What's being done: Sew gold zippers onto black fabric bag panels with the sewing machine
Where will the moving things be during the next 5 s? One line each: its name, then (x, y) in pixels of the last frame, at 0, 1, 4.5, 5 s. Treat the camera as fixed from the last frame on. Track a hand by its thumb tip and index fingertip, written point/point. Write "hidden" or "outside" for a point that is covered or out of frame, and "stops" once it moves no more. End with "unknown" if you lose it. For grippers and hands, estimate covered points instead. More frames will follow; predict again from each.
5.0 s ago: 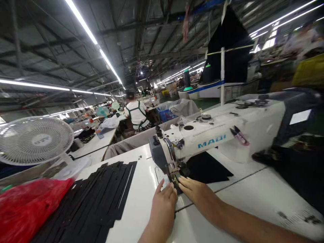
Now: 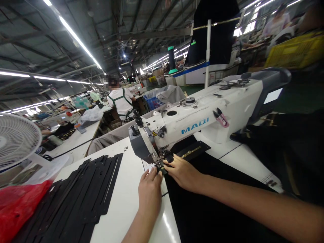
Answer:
black fabric panel with framed gold zipper: (213, 196) (210, 199) (206, 193) (209, 198)
left hand: (158, 176)/(163, 174) (160, 172)/(162, 176) (161, 192)/(169, 179) (165, 196)/(171, 177)
right hand: (168, 171)/(164, 171) (168, 169)/(165, 171) (191, 142)/(188, 147) (189, 144)/(191, 143)

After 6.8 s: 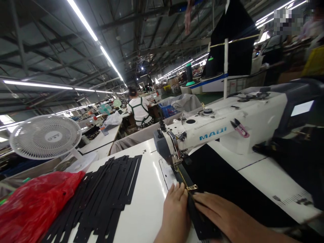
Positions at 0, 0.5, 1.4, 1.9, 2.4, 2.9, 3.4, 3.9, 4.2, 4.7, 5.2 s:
black fabric panel with framed gold zipper: (220, 186) (218, 180) (212, 168) (211, 170) (211, 170) (209, 162) (202, 166) (206, 163) (208, 164) (202, 157) (203, 157)
left hand: (185, 203)/(191, 190) (180, 195)/(188, 188) (179, 199)/(182, 181) (181, 198)/(185, 182) (178, 197)/(186, 182) (175, 186)/(183, 176) (183, 191)/(189, 189) (178, 191)/(183, 185) (180, 188)/(184, 187) (176, 176)/(180, 176) (176, 175)/(178, 176)
right hand: (210, 225)/(194, 205) (205, 209)/(190, 203) (182, 168)/(181, 169) (180, 160)/(180, 163) (193, 186)/(183, 181) (188, 173)/(181, 174) (214, 156)/(218, 158) (195, 181)/(186, 175) (194, 185)/(183, 181) (185, 170)/(177, 173) (184, 172)/(178, 175)

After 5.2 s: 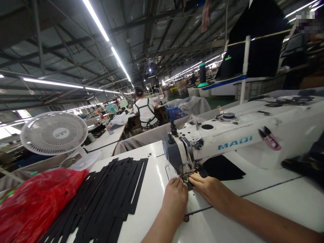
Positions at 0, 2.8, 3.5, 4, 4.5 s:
black fabric panel with framed gold zipper: (219, 169) (245, 206) (242, 208) (248, 234) (254, 229)
left hand: (186, 186)/(188, 187) outside/(219, 235) (227, 218)/(229, 208) (184, 191)/(188, 187) (187, 188)/(190, 186)

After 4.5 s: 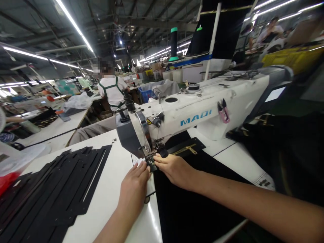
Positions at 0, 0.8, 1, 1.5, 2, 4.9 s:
black fabric panel with framed gold zipper: (202, 196) (190, 182) (192, 177) (193, 186) (214, 209) hidden
left hand: (149, 172)/(153, 169) (145, 169)/(151, 167) (145, 171)/(152, 168) (143, 174)/(146, 168) (176, 236)/(168, 240) unknown
right hand: (160, 167)/(153, 168) (158, 163)/(152, 167) (158, 164)/(151, 169) (160, 167)/(156, 155) outside/(185, 217) outside

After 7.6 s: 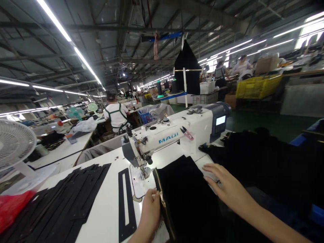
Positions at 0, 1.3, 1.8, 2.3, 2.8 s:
black fabric panel with gold zipper: (187, 199) (185, 188) (184, 184) (189, 188) (190, 198)
left hand: (163, 186)/(162, 193) (174, 221)/(157, 178) (174, 219)/(157, 175) (174, 223)/(157, 176) (171, 234)/(156, 182)
right hand: (205, 174)/(202, 169) (182, 156)/(184, 160) (190, 163)/(201, 166) (195, 166)/(206, 170) (183, 153)/(190, 161)

